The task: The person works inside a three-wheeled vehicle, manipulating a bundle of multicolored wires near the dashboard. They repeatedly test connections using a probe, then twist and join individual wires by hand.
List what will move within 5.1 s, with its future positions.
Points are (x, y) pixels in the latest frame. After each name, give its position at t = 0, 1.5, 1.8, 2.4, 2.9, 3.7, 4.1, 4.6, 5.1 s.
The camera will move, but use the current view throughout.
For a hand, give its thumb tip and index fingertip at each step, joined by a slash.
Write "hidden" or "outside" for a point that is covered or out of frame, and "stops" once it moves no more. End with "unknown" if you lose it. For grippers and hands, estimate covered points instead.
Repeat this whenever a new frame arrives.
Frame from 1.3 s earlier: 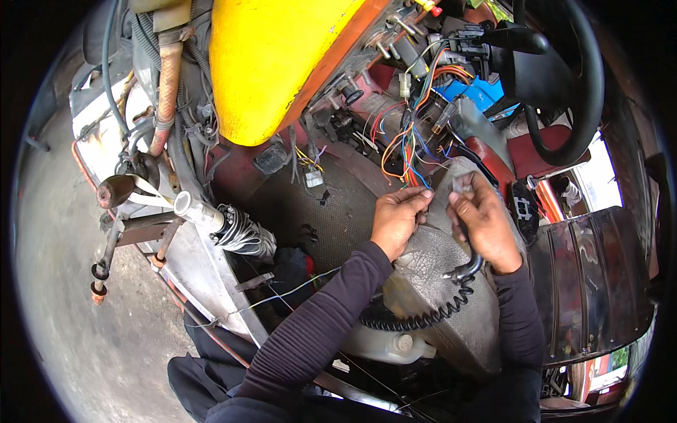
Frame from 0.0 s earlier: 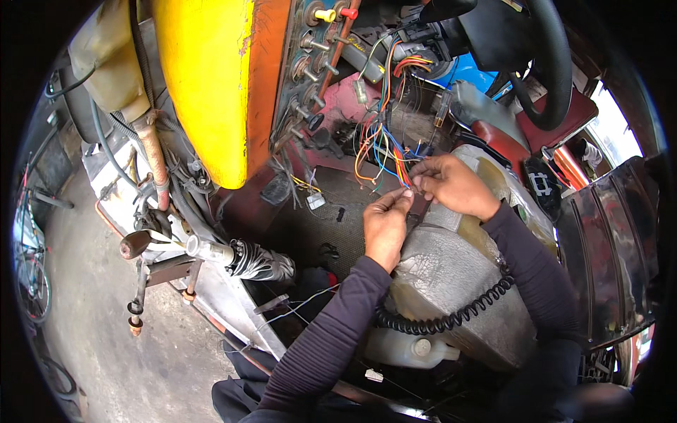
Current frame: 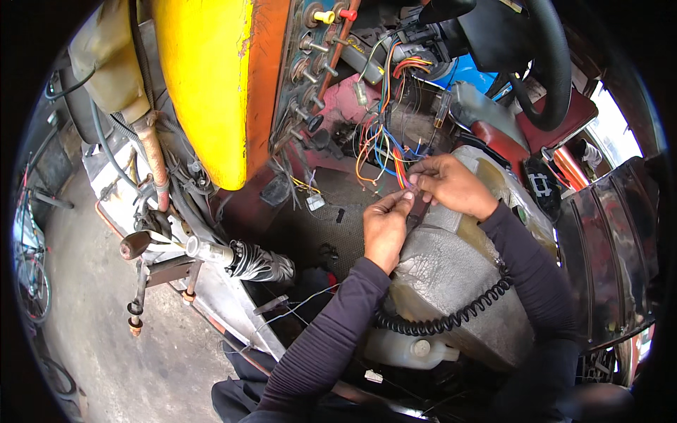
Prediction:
long thin gray wire: (307, 299) (344, 291) (303, 238) (337, 292) (331, 290) (348, 287) (296, 269) (307, 278) (305, 267)
left hand: (410, 192)/(416, 194) (416, 188)/(405, 178) (409, 180)/(402, 178) (403, 186)/(384, 162) (356, 194)/(357, 180) (377, 204)/(376, 191) (393, 199)/(382, 196) (416, 199)/(409, 186) (415, 189)/(426, 173)
right hand: (412, 184)/(412, 182) (410, 173)/(403, 181) (407, 172)/(406, 181) (423, 159)/(416, 164) (425, 174)/(417, 166) (426, 178)/(419, 172) (419, 187)/(413, 182) (427, 184)/(426, 184) (427, 193)/(429, 189)

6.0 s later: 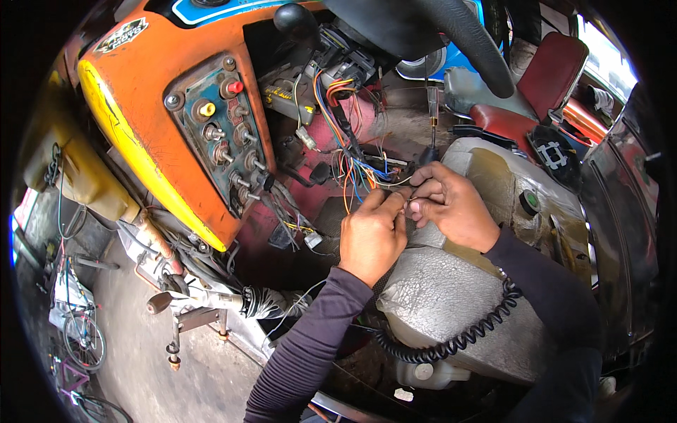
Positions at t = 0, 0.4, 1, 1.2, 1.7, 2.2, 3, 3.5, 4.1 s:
test probe with black coiled cord: (483, 326) (483, 326) (483, 326) (483, 326) (483, 326) (483, 326) (485, 295) (400, 284) (409, 279)
long thin gray wire: (299, 298) (298, 299) (295, 308) (296, 301) (314, 291) (312, 322) (302, 327) (295, 330) (291, 334)
left hand: (396, 213)/(405, 192) (398, 212)/(403, 199) (401, 210)/(401, 199) (397, 204)/(398, 193) (407, 220)/(406, 191) (400, 233)/(403, 227) (384, 208)/(394, 204) (375, 221)/(383, 218) (375, 230)/(384, 228)
right hand: (415, 205)/(414, 185) (417, 201)/(414, 189) (419, 197)/(417, 200) (426, 208)/(416, 188) (418, 201)/(417, 204) (512, 235)/(523, 220) (487, 222)/(480, 212) (409, 213)/(393, 208) (413, 213)/(406, 198)

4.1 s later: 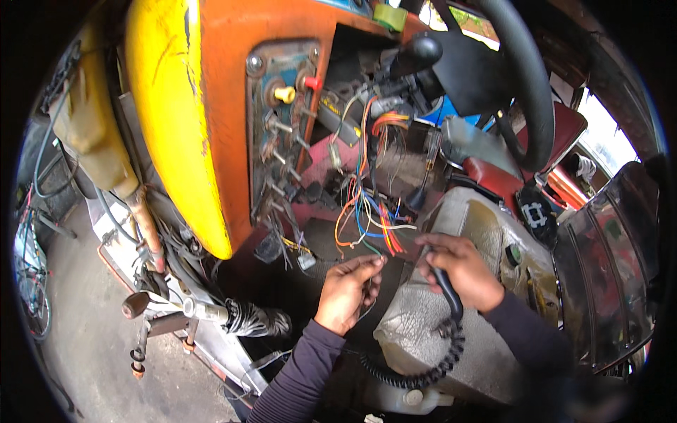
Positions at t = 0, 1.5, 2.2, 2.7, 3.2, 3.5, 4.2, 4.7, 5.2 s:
test probe with black coiled cord: (455, 312) (426, 312) (417, 306) (417, 307) (416, 309) (402, 351) (335, 364) (318, 357) (369, 302)
right hand: (424, 252)/(415, 237) (404, 234)/(396, 228) (400, 229)/(392, 225) (399, 232)/(392, 226) (403, 232)/(398, 230) (419, 271)/(411, 274) (374, 269)/(359, 246) (367, 264)/(355, 247) (421, 94)/(467, 54)

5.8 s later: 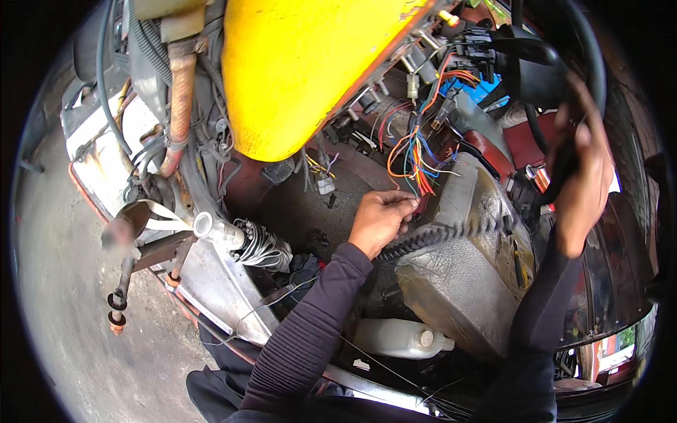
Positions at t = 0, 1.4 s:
test probe with black coiled cord: (497, 224) (464, 275)
right hand: (563, 117)/(555, 84) (414, 202)/(407, 178)

